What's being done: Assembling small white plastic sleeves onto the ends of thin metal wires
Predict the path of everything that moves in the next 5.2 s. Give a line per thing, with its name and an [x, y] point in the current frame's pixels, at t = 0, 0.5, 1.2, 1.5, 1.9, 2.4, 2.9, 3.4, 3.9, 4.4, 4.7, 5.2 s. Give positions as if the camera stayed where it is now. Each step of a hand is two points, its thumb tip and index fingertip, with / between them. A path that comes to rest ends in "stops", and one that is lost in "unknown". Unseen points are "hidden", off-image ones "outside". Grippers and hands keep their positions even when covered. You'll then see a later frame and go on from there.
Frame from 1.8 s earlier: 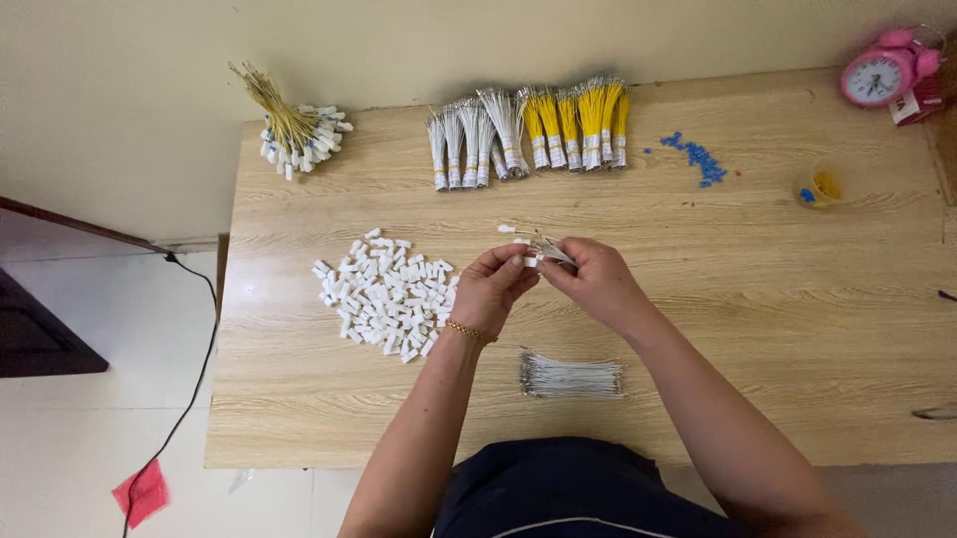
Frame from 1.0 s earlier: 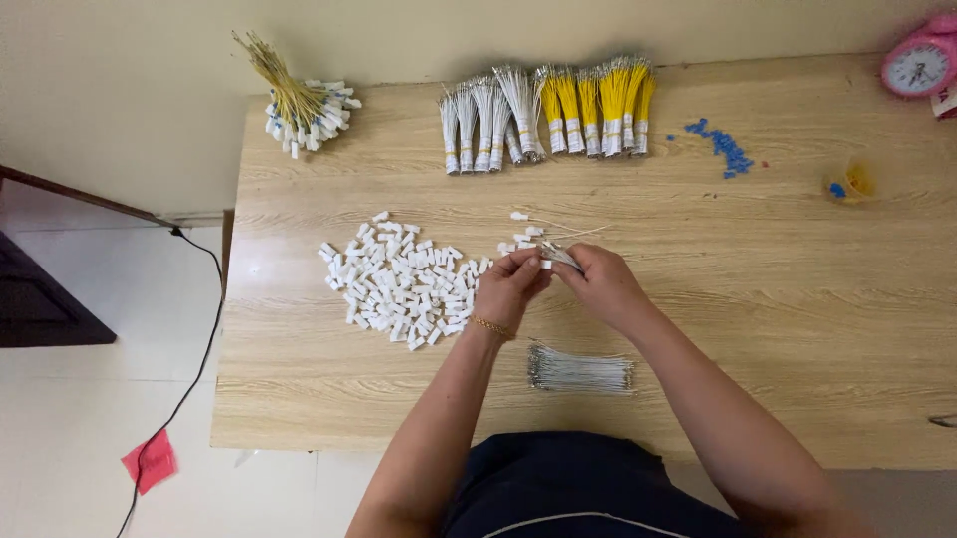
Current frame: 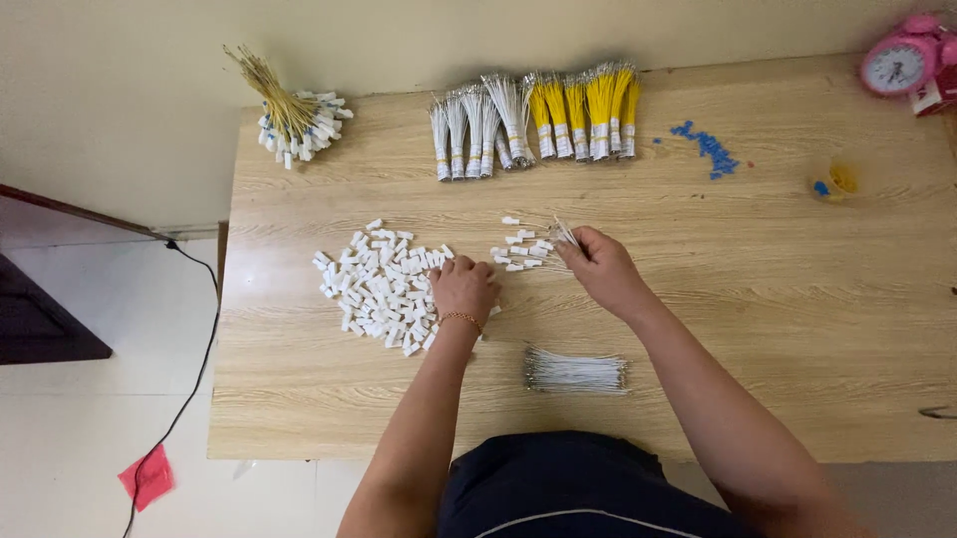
bunch of thin white wires: [568, 235] [564, 244] [565, 246] [566, 246] [567, 241] [564, 247] [556, 249] [553, 247] [564, 224] [544, 234] [549, 239] [564, 239]
left hand: [498, 283]/[488, 274] [520, 260]/[520, 246] [531, 252]/[534, 249] [515, 244]/[520, 239] [522, 251]/[525, 233] [529, 257]/[530, 245] [526, 250]/[529, 243] [497, 243]/[486, 232] [458, 250]/[453, 243] [522, 240]/[525, 236] stops
right hand: [566, 247]/[567, 253] [555, 259]/[555, 263] [551, 258]/[556, 257] [554, 253]/[558, 259] [554, 250]/[559, 252] [551, 259]/[557, 256] [545, 257]/[551, 256] [550, 258]/[554, 259] [568, 227]/[566, 229] [552, 234]/[549, 245] [545, 248]/[547, 252] [551, 251]/[553, 249]

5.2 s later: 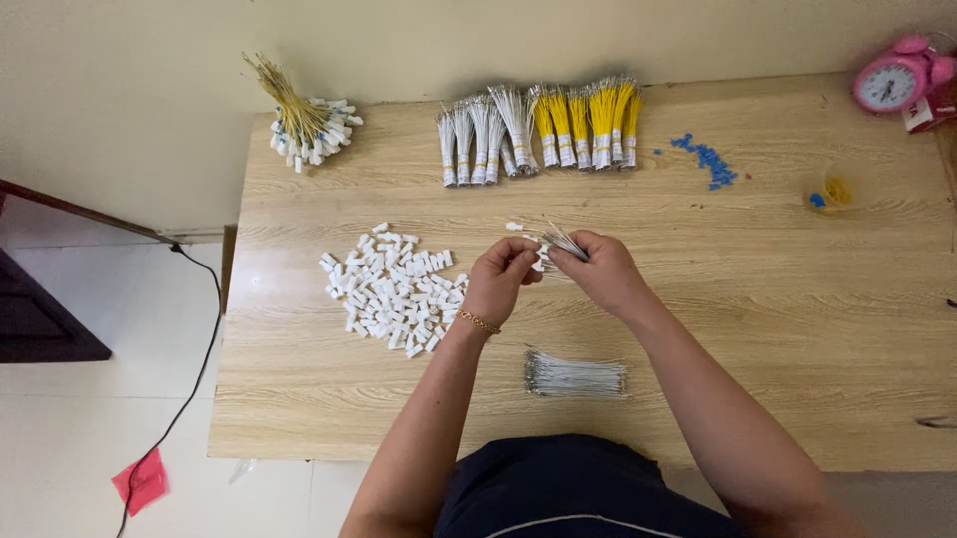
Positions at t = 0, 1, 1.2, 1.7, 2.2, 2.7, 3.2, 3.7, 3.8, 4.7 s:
bunch of thin white wires: [568, 245] [564, 247] [562, 248] [564, 245] [568, 243] [561, 244] [554, 251] [600, 214] [602, 213] [552, 249]
left hand: [531, 251]/[534, 245] [521, 252]/[526, 242] [519, 251]/[525, 240] [519, 251]/[526, 235] [519, 251]/[520, 236] [525, 251]/[528, 238] [530, 256]/[528, 248] [512, 253]/[510, 240] [486, 257]/[476, 239] [533, 249]/[535, 242]
right hand: [555, 257]/[557, 255] [551, 256]/[554, 250] [547, 257]/[552, 249] [550, 256]/[555, 249] [553, 254]/[558, 248] [549, 255]/[555, 249] [550, 260]/[554, 257] [597, 222]/[592, 223] [602, 221]/[594, 222] [561, 257]/[558, 265]

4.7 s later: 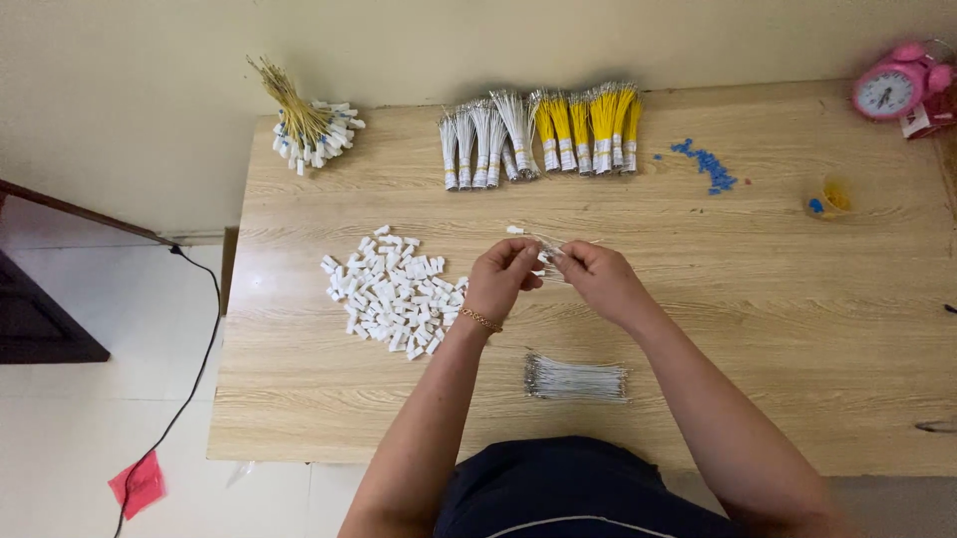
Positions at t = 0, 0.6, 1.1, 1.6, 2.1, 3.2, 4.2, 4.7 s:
bunch of thin white wires: [553, 251] [564, 251] [569, 251] [565, 253] [562, 255] [546, 261] [560, 234] [567, 236]
left hand: [534, 250]/[536, 244] [538, 254]/[541, 247] [530, 262]/[531, 243] [530, 261]/[530, 243] [531, 263]/[531, 248] [530, 271]/[528, 261] [513, 241]/[513, 231] [533, 244]/[534, 244]
right hand: [562, 259]/[559, 267] [556, 260]/[557, 259] [559, 257]/[561, 257] [559, 260]/[562, 258] [553, 264]/[557, 260] [545, 268]/[548, 264] [551, 240]/[548, 238] [565, 241]/[560, 244]

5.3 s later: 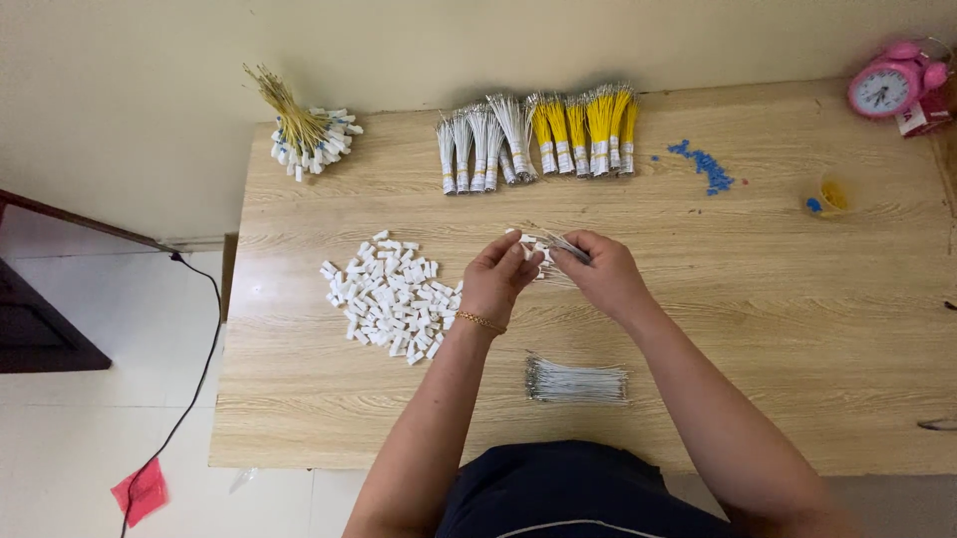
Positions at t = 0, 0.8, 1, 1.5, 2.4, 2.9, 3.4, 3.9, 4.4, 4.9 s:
left hand: [520, 248]/[522, 236] [524, 247]/[521, 244] [526, 245]/[523, 243] [531, 251]/[525, 251] [487, 287]/[478, 282] [525, 255]/[529, 247] [529, 250]/[531, 251] [522, 245]/[522, 237] [516, 244]/[516, 243] [523, 247]/[521, 247]

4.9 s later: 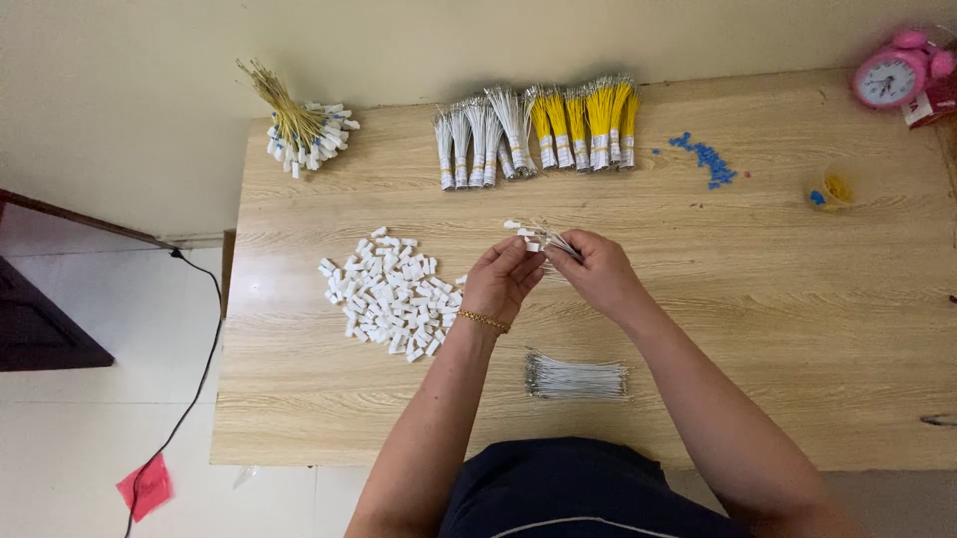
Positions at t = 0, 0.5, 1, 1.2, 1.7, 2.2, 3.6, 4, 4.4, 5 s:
left hand: [522, 243]/[521, 242] [524, 249]/[520, 248] [474, 284]/[470, 278] [472, 285]/[465, 279] [511, 242]/[516, 235] [527, 241]/[530, 246] [516, 244]/[516, 231] [514, 241]/[513, 228] [516, 246]/[513, 229] [519, 248]/[516, 232]

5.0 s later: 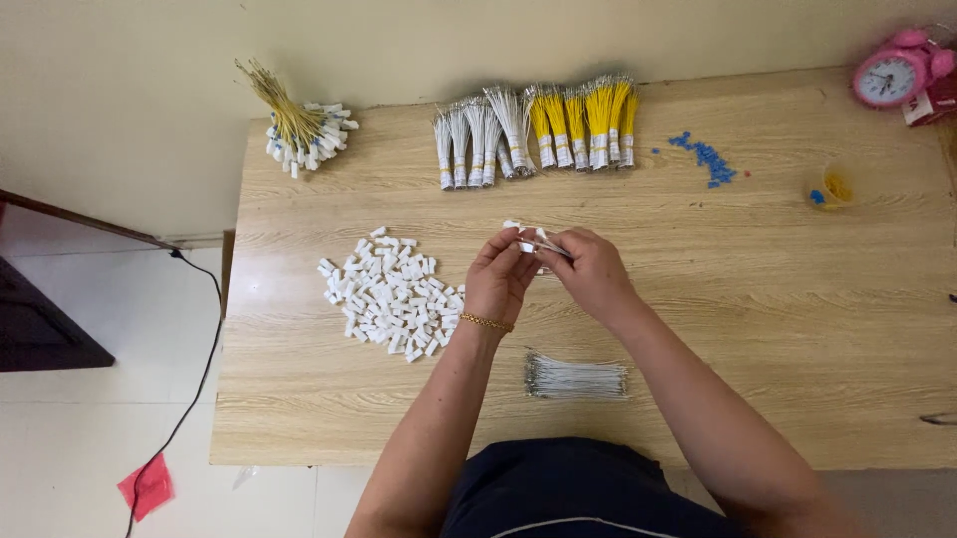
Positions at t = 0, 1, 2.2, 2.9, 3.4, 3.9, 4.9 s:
left hand: [517, 247]/[514, 232] [496, 301]/[492, 295] [524, 245]/[530, 248] [518, 243]/[523, 236] [522, 250]/[523, 232] [529, 253]/[529, 239] [523, 263]/[513, 251]
right hand: [539, 252]/[543, 247] [561, 246]/[560, 245] [553, 253]/[550, 256] [554, 248]/[554, 250] [555, 249]/[556, 253] [549, 252]/[556, 254] [548, 267]/[550, 268]

